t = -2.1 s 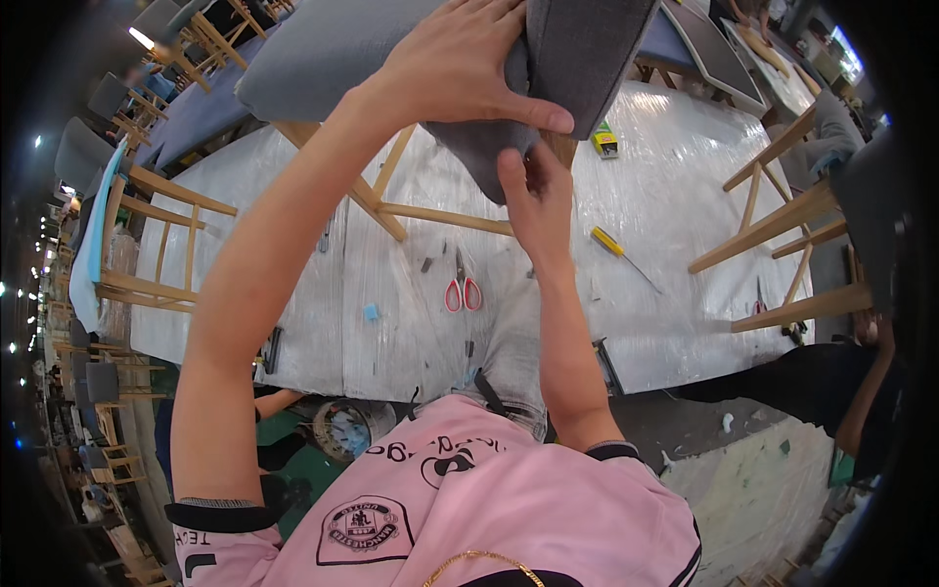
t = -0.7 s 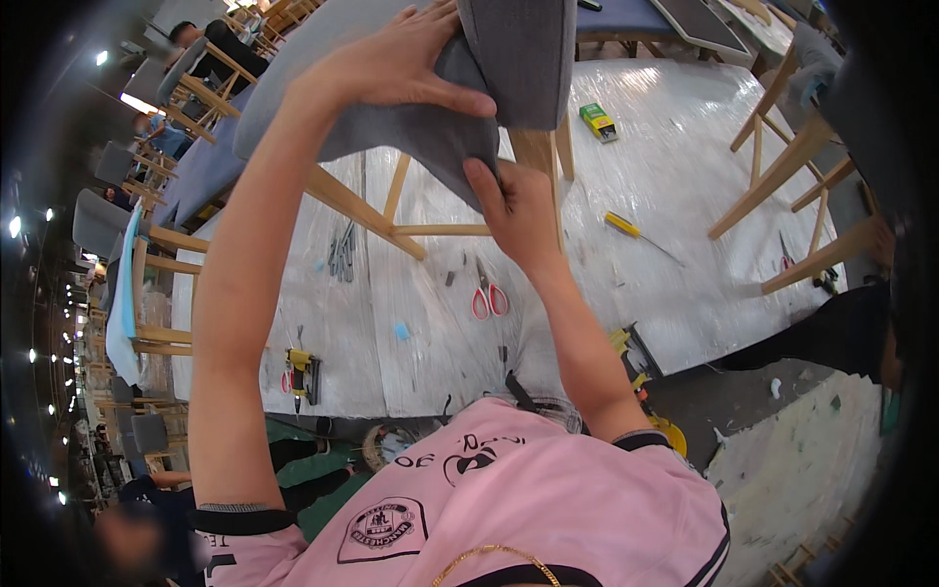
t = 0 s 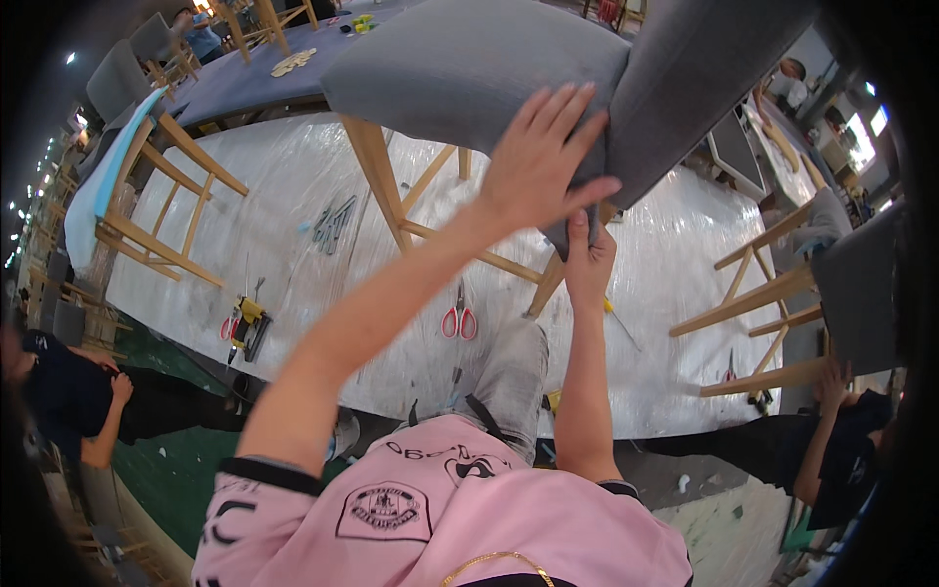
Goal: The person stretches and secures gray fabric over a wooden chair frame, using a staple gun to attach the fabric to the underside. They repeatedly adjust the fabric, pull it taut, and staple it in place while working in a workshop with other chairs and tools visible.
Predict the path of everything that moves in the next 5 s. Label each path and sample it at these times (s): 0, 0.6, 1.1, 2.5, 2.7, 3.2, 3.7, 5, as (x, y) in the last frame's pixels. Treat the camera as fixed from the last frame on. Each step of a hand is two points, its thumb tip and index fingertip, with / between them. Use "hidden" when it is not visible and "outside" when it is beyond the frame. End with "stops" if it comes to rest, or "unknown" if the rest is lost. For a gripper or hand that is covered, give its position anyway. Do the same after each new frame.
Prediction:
gray fabric seat cover: (477, 88) (495, 107) (499, 99) (490, 83) (500, 106) (492, 115) (496, 122) (506, 119)
left hand: (614, 191)/(597, 110) (550, 204)/(562, 200) (551, 203)/(554, 201) (557, 215)/(570, 214) (544, 204)/(575, 204) (477, 173)/(540, 177) (511, 205)/(508, 216) (606, 198)/(624, 92)
right hand: (576, 213)/(559, 227) (574, 209)/(554, 229) (575, 210)/(557, 212) (565, 227)/(552, 224) (554, 225)/(542, 242) (548, 231)/(537, 257) (554, 224)/(553, 255) (546, 221)/(560, 247)

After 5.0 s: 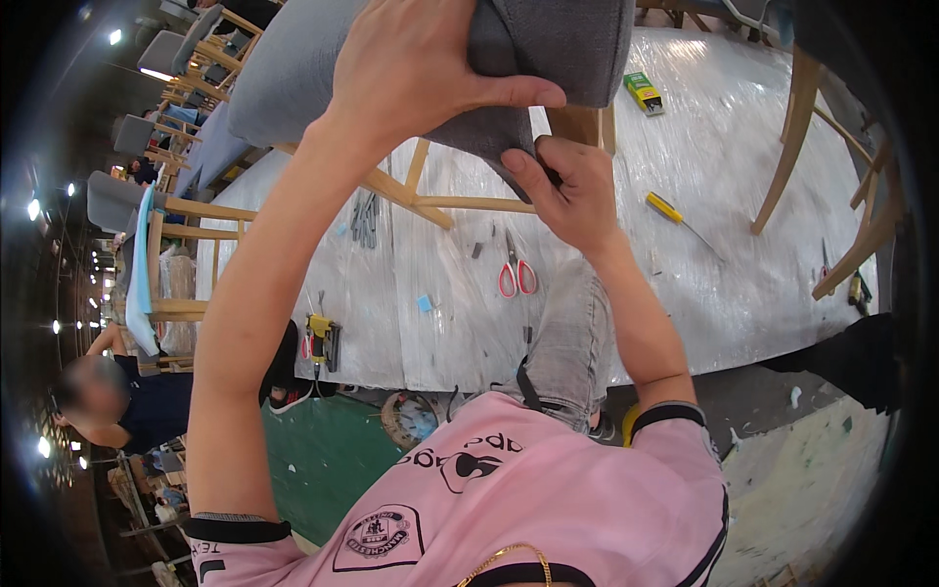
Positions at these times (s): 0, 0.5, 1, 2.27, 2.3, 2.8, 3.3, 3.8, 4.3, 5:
gray fabric seat cover: (367, 73) (384, 59) (354, 61) (383, 52) (379, 53) (386, 73) (378, 50) (370, 51) (372, 45) (377, 47)
left hand: (554, 97)/outside (298, 17)/(298, 15) (494, 9)/outside (486, 138)/(515, 115) (490, 136)/(520, 116) (491, 128)/(509, 109) (490, 126)/(501, 106) (496, 131)/(510, 117) (497, 122)/(511, 115) (483, 123)/(509, 105)
right hand: (500, 158)/(543, 181) (515, 160)/(558, 182) (533, 156)/(553, 173) (536, 148)/(557, 180) (535, 149)/(555, 182) (522, 137)/(519, 151) (528, 139)/(514, 153) (529, 142)/(489, 153) (547, 140)/(533, 156) (503, 161)/(517, 170)

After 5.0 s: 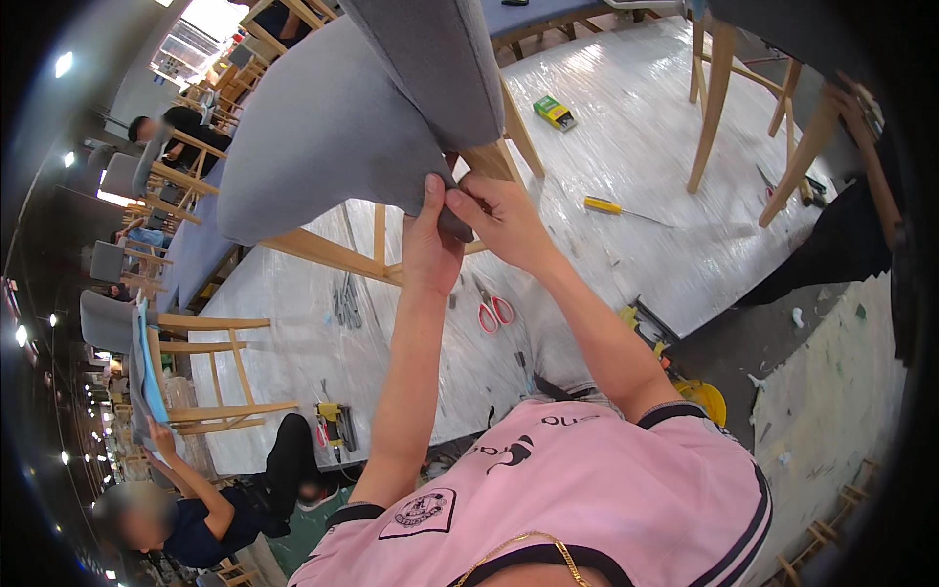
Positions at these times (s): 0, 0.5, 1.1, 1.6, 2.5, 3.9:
gray fabric seat cover: (335, 139) (336, 139) (329, 140) (329, 151) (363, 160) (336, 153)
left hand: (424, 177)/(440, 161) (426, 178)/(440, 161) (428, 174)/(448, 166) (353, 210)/(414, 173) (435, 143)/(386, 42) (299, 127)/(275, 116)
right hand: (446, 201)/(459, 207) (461, 180)/(448, 199) (455, 185)/(452, 214) (445, 210)/(474, 229) (453, 197)/(474, 207) (465, 198)/(490, 208)

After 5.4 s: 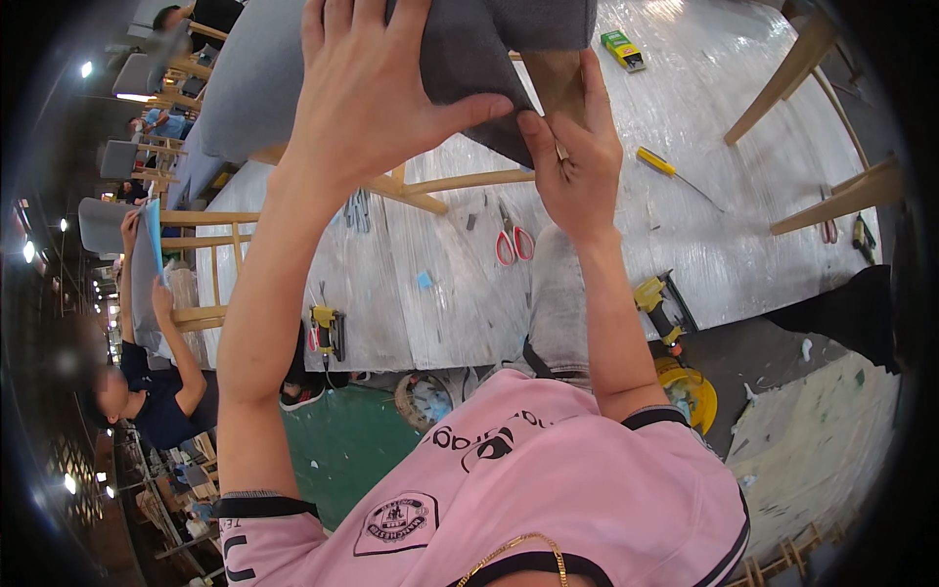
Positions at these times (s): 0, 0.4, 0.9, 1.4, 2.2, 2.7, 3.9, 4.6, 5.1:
gray fabric seat cover: (352, 73) (358, 52) (403, 40) (417, 32) (320, 78) (308, 68) outside outside outside
left hand: (490, 97)/outside (486, 91)/outside (457, 86)/outside (463, 76)/outside (475, 46)/outside (493, 30)/outside outside outside outside
right hand: (511, 119)/(534, 127) (511, 115)/(521, 113) (509, 119)/(517, 121) (513, 111)/(526, 122) (529, 77)/(544, 102) (521, 59)/(540, 76) outside (499, 129)/(486, 127) (657, 301)/(650, 304)

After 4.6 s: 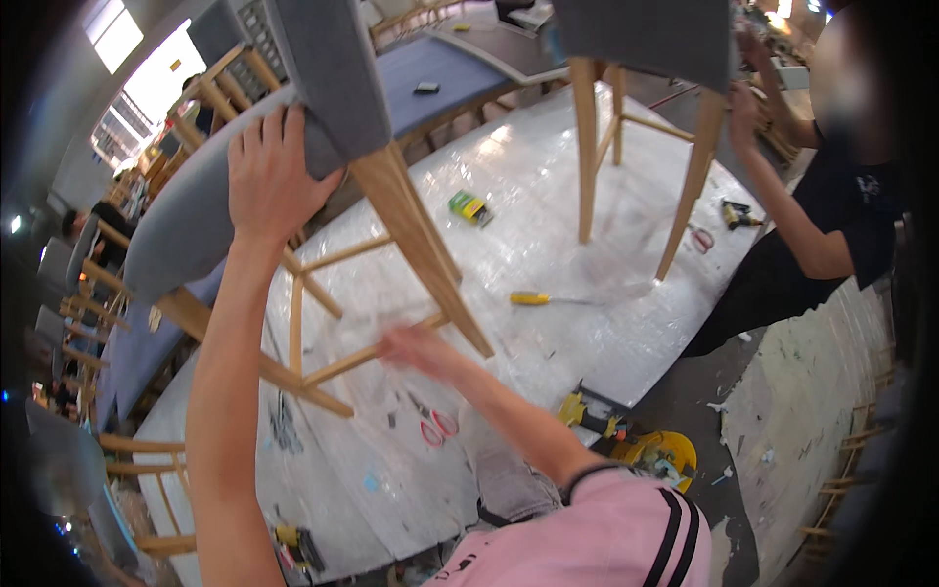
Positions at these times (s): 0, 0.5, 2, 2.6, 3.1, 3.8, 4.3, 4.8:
gray fabric seat cover: (217, 198) (222, 169) (215, 197) (213, 184) (255, 209) (271, 295) stops
yellow and black pneumatic staple gun: (590, 414) (592, 417) (323, 268) (354, 253) (582, 389) (568, 400) (565, 404) (568, 409)
left hand: (330, 163)/(297, 103) (333, 139)/(305, 83) (334, 152)/(312, 96) (333, 154)/(309, 92) (205, 266)/(164, 240) (172, 390)/(189, 357) (232, 456)/(241, 417) (171, 350)/(197, 320)
right hand: (389, 337)/(378, 337) (586, 409)/(583, 414) (325, 259)/(344, 243) (341, 247)/(364, 227) (585, 378)/(586, 377) (558, 394)/(563, 409) (558, 402)/(562, 403) (583, 445)/(583, 445)

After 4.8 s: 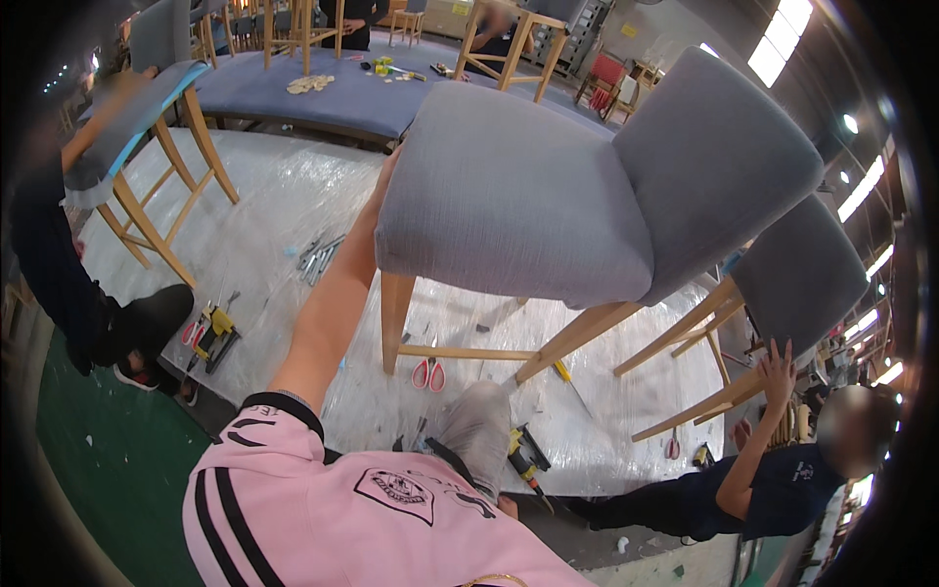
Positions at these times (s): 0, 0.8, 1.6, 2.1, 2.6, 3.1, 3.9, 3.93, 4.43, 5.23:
yellow-handled screwdriver: (569, 382) (569, 382) (569, 382) (569, 382) (569, 382) (569, 382) (569, 382) (569, 382) (560, 388) (481, 384)
left hand: (408, 137)/(435, 147) (427, 69)/(427, 64) (408, 204)/(393, 190) (403, 226)/(389, 220) (321, 284)/(314, 291) (316, 477)/(313, 478) (371, 414)/(373, 417) (373, 407)/(375, 409) (375, 419)/(374, 414) (464, 391)/(471, 380)
right hand: (493, 487)/(490, 488) (517, 447)/(514, 448) (503, 467)/(499, 468) (504, 500)/(501, 500) (497, 487)/(490, 490) (467, 380)/(465, 380) (544, 388)/(552, 384) (541, 384)/(551, 381) (545, 380)/(548, 384) (464, 409)/(471, 409)

